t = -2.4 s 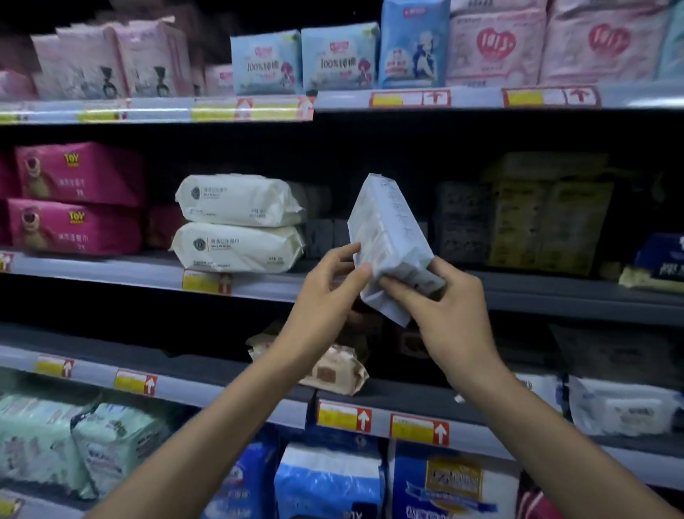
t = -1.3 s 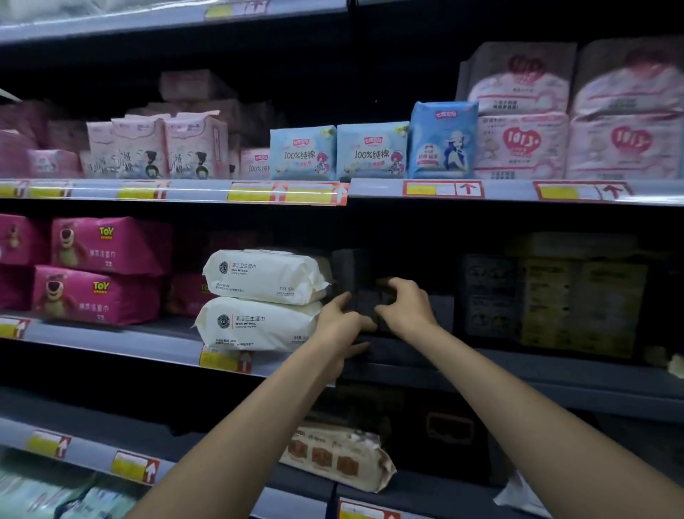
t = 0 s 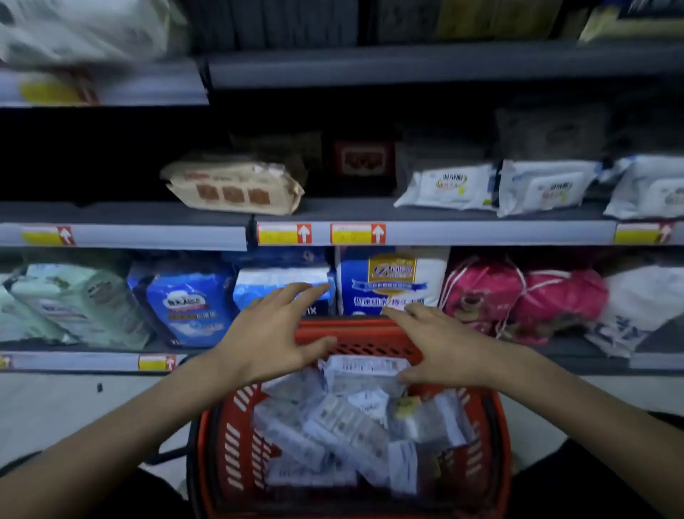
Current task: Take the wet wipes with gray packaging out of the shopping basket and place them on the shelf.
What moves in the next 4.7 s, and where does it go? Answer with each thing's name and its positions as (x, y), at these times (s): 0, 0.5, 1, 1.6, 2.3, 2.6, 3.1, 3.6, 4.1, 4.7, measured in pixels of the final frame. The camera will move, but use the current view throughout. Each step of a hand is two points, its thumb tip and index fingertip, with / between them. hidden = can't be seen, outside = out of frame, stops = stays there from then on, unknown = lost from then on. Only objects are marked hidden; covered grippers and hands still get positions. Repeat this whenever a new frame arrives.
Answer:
gray wet wipes multipack: (411, 467) (411, 467) (413, 466) (365, 392) (331, 384) (329, 366) (307, 340) (302, 320) (323, 293) (318, 155)
left hand: (336, 342)/(328, 287) (332, 438)/(339, 398) (327, 440)/(334, 412) (327, 363)/(328, 378) (319, 356)/(322, 363) (307, 332)/(312, 335) (282, 299)/(286, 297) (272, 273)/(295, 271) (269, 280)/(284, 278) (251, 134)/(250, 118)
right hand: (392, 382)/(384, 310) (384, 481)/(390, 449) (405, 482)/(402, 445) (392, 409)/(377, 369) (386, 411)/(344, 409) (361, 441)/(370, 341) (369, 399)/(325, 361) (365, 349)/(331, 345) (370, 311)/(367, 295) (378, 200)/(367, 182)

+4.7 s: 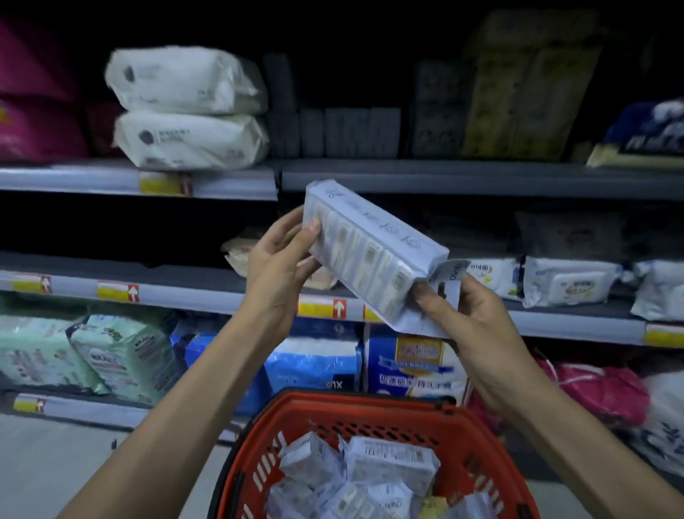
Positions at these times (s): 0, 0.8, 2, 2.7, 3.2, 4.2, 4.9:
gray wet wipes multipack: (374, 255) (325, 56) (303, 83) stops
gray wet wipes multipack: (470, 507) (470, 507) (470, 507) (470, 507) (470, 507) (431, 510) (392, 461)
left hand: (315, 228)/(313, 214) (306, 124)/(313, 69) (332, 153)/(314, 100) (374, 348)/(363, 281) (365, 475)/(356, 423) (341, 470)/(341, 458) (335, 420)/(351, 433)
right hand: (421, 293)/(410, 274) (333, 77)/(327, 85) (357, 156)/(390, 77) (416, 385)/(410, 292) (438, 513)/(425, 450) (432, 499)/(429, 484) (422, 434)/(413, 446)

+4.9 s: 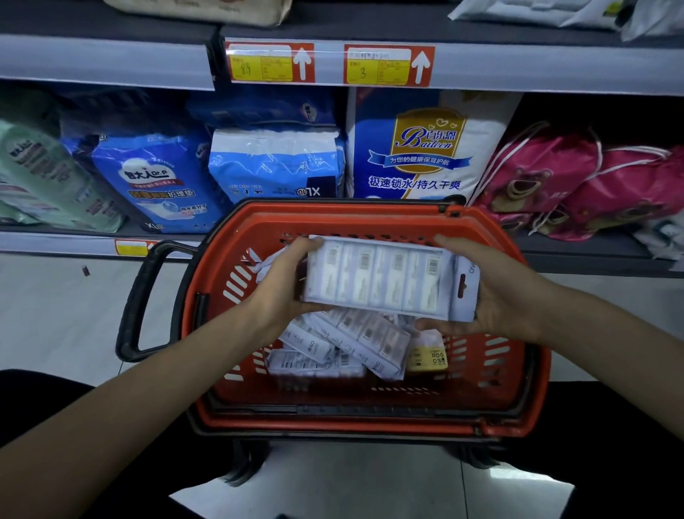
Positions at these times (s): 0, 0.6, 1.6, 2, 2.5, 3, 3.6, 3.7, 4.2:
gray wet wipes multipack: (387, 278) (356, 297) (365, 205) (426, 109) hidden hidden hidden hidden hidden
left hand: (312, 236)/(334, 249) (318, 236)/(335, 267) (275, 154)/(315, 183) (386, 169)/(337, 119) outside unknown
right hand: (429, 246)/(413, 260) (420, 298)/(386, 292) (449, 229)/(425, 183) (442, 168)/(478, 115) unknown

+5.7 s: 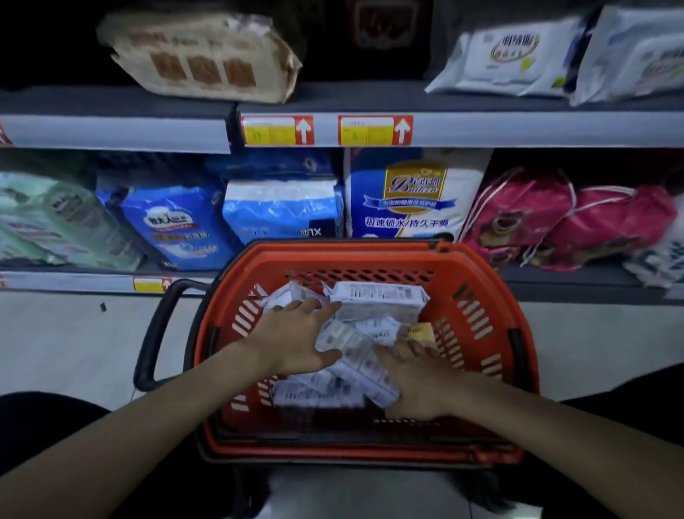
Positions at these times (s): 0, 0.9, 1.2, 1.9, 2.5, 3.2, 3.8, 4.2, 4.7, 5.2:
gray wet wipes multipack: (359, 363) (345, 316) (361, 304) (348, 319) (357, 298) (388, 282) (353, 248) (326, 1) hidden hidden
left hand: (339, 352)/(337, 297) (317, 300)/(323, 311) (325, 279)/(329, 312) (362, 313)/(361, 318) (358, 286)/(368, 307) (326, 259)/(347, 279) (295, 213)/(302, 216) (255, 39)/outside outside outside
right hand: (382, 411)/(376, 338) (365, 329)/(372, 332) (398, 270)/(397, 302) (349, 314)/(370, 269) (372, 333)/(363, 271) (431, 268)/(414, 269) (416, 270)/(394, 220) (419, 179)/(435, 59) unknown

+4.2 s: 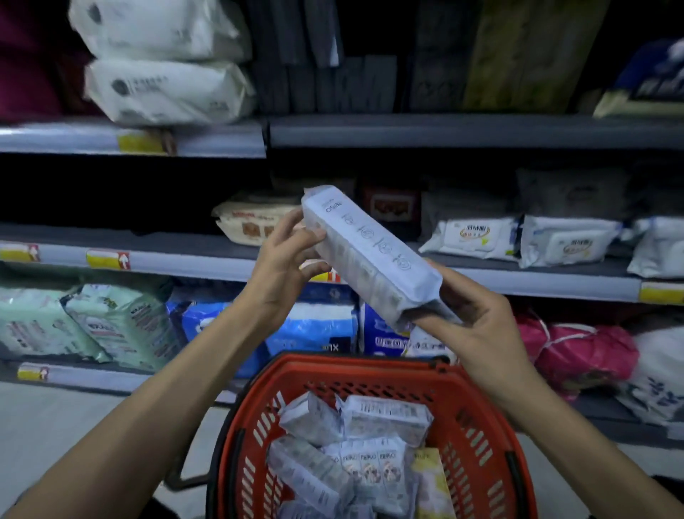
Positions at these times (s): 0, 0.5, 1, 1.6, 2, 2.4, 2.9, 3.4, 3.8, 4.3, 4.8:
gray wet wipes multipack: (369, 257) (405, 84) (389, 1) (351, 12) stops
gray wet wipes multipack: (311, 418) (311, 418) (311, 418) (311, 418) (311, 418) (311, 418) (311, 418) (311, 418) (311, 418) (327, 407) (348, 388)
left hand: (324, 238)/(327, 217) (372, 103)/(363, 98) (366, 70)/(373, 32) (349, 77)/(333, 49) (351, 79)/(328, 53) (369, 94)/(341, 21) (360, 283)/(354, 210) (333, 437)/(339, 382) (304, 431)/(322, 390) (309, 414)/(308, 399) (333, 355)/(326, 370)
right hand: (411, 315)/(415, 261) (414, 130)/(426, 91) (388, 34)/(399, 14) (346, 38)/(369, 29) (363, 57)/(396, 13) (379, 99)/(424, 11) (412, 303)/(415, 205) (401, 479)/(382, 405) (395, 484)/(375, 435) (395, 475)/(377, 423) (380, 454)/(385, 371)

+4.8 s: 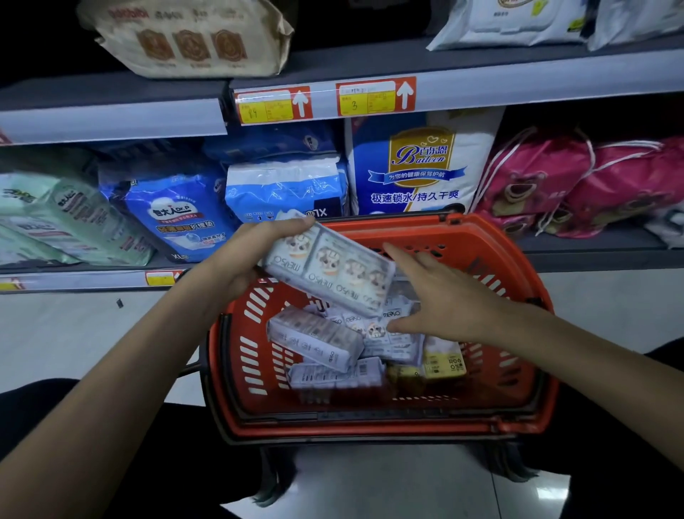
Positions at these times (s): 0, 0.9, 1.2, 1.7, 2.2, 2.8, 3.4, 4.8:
gray wet wipes multipack: (329, 268) (357, 225) (385, 140) (388, 3) hidden hidden hidden hidden
left hand: (316, 225)/(312, 244) (289, 178)/(314, 201) (289, 159)/(306, 168) (292, 80)/(257, 48) outside unknown
right hand: (385, 326)/(385, 236) (441, 235)/(412, 201) (423, 186)/(445, 135) (446, 115)/(454, 71) unknown

